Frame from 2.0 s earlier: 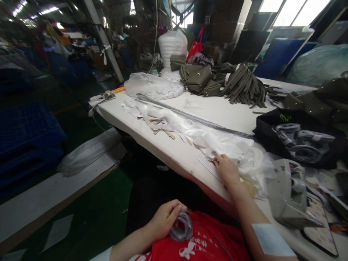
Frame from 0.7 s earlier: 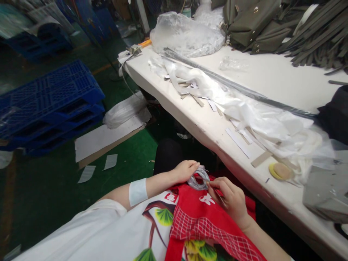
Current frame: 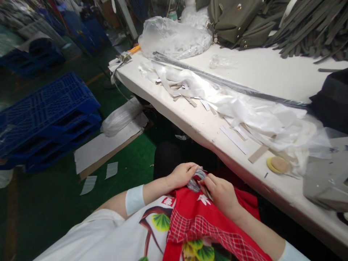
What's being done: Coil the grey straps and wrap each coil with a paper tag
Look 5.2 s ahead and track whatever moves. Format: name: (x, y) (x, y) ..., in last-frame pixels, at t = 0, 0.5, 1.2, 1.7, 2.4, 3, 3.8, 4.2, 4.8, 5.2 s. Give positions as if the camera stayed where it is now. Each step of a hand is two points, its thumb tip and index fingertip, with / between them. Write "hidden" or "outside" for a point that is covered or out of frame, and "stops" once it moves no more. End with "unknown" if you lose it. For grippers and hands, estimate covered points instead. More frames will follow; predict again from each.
grey strap in clear plastic: (196, 181) (196, 181) (201, 188) (200, 186) (203, 186) (200, 179) (225, 170) (232, 170) (226, 161) (222, 161)
white and brown paper tag: (206, 191) (206, 188) (205, 177) (204, 172) (207, 178) (207, 172) (222, 171) (228, 173) (224, 168) (218, 163)
left hand: (199, 167)/(200, 173) (198, 169)/(202, 172) (205, 177)/(203, 181) (203, 174)/(201, 178) (209, 182)/(204, 175) (211, 170)/(210, 169) (228, 165)/(223, 159) (233, 169)/(227, 160) (229, 165)/(222, 156) (224, 164)/(219, 157)
right hand: (202, 183)/(204, 187) (204, 185)/(206, 189) (209, 169)/(208, 177) (205, 171)/(204, 178) (207, 177)/(209, 181) (212, 182)/(204, 168) outside outside/(337, 211) (244, 175)/(235, 179) (221, 168)/(220, 177)

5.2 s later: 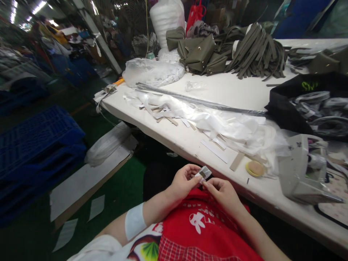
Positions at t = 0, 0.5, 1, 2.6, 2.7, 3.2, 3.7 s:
grey strap in clear plastic: hidden hidden hidden (205, 75) (200, 45) (135, 75) (149, 143)
left hand: (204, 178)/(200, 171) (200, 177)/(201, 173) (201, 185)/(205, 176) (180, 157)/(180, 158) (176, 139)/(179, 143) outside (80, 116)/(87, 120)
right hand: (203, 183)/(205, 192) (203, 180)/(200, 187) (204, 184)/(200, 173) (242, 77)/(240, 81) (244, 56)/(242, 58) (220, 123)/(225, 127) (153, 160)/(155, 171)

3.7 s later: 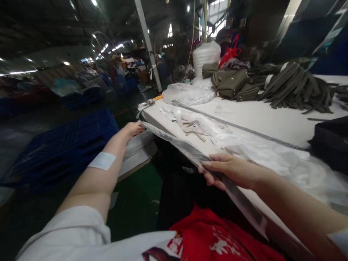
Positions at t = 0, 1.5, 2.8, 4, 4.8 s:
grey strap in clear plastic: (188, 151) (207, 196) (209, 200) (216, 180) (210, 169)
left hand: (139, 120)/(142, 123) (203, 193)/(207, 207) (203, 197)/(202, 215) (210, 180)/(206, 195) (204, 175)/(205, 187)
right hand: (203, 164)/(201, 174) (215, 180)/(213, 179) (219, 183)/(217, 186) (219, 182)/(215, 173) (223, 172)/(222, 169)

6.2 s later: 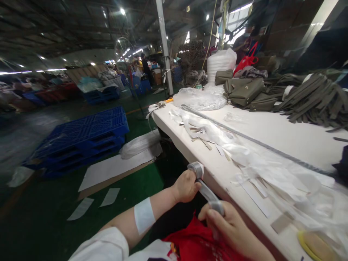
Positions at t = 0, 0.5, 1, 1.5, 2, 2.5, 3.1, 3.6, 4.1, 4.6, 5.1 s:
grey strap in clear plastic: (202, 183) (202, 186) (198, 170) (196, 183) (210, 182) (214, 190) (217, 199) (225, 260) (223, 254) (223, 255) (223, 250)
left hand: (201, 181)/(202, 179) (198, 170)/(202, 195) (203, 177)/(198, 176) (195, 165)/(201, 188) (202, 166)/(214, 177) (208, 174)/(215, 184) (223, 190)/(223, 186) (227, 236)/(235, 226) (225, 234)/(229, 241) (229, 238)/(231, 247) (232, 238)/(231, 245)
right hand: (208, 207)/(201, 218) (209, 192)/(202, 183) (215, 195)/(208, 204) (213, 186)/(210, 199) (217, 188)/(207, 198) (220, 197)/(215, 197) (220, 204)/(219, 202) (226, 247)/(225, 249) (226, 254)/(221, 254) (235, 234)/(233, 248) (278, 217)/(285, 221)

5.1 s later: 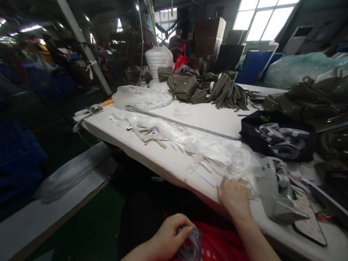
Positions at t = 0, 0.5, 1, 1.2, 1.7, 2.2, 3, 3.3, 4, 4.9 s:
grey strap in clear plastic: (189, 245) (184, 243) (182, 242) (182, 242) (182, 243) (182, 245) (182, 243) (182, 244) (179, 247) (186, 247)
white and brown paper tag: hidden hidden hidden hidden hidden (192, 167) (217, 180) (197, 252) (190, 235) (188, 227)
brown paper strip: (223, 182) (217, 181) (206, 169) (204, 170) hidden hidden hidden hidden hidden hidden
left hand: (193, 228)/(194, 234) (188, 224)/(190, 230) (187, 223)/(188, 229) (187, 223)/(189, 228) (185, 224)/(188, 228) (185, 226)/(188, 230) (184, 222)/(189, 228) (183, 219)/(189, 227) (181, 221)/(184, 228) (185, 233)/(184, 239)
right hand: (220, 185)/(225, 185) (216, 182)/(219, 180) (208, 182)/(208, 185) (203, 181)/(203, 180) (198, 176)/(198, 177) (201, 173)/(201, 174) (218, 178)/(218, 179) (204, 248)/outside (188, 238)/(191, 240) (188, 223)/(188, 233)

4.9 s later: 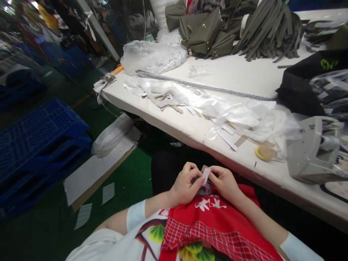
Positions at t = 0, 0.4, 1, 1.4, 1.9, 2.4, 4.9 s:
grey strap in clear plastic: (204, 187) (204, 188) (204, 188) (199, 184) (211, 171) (221, 173) (224, 164)
white and brown paper tag: (206, 175) (207, 177) (207, 180) (203, 177) (210, 168) (220, 171) (225, 174)
left hand: (203, 178)/(202, 182) (207, 178)/(203, 180) (209, 185)/(204, 177) (206, 178)/(206, 174) (213, 166)/(211, 161) (223, 171)/(220, 164) (232, 179)/(231, 169)
right hand: (205, 172)/(205, 179) (210, 174)/(211, 183) (207, 180)/(208, 183) (210, 185)/(202, 175) outside/(343, 165) (337, 183)/(327, 186) unknown

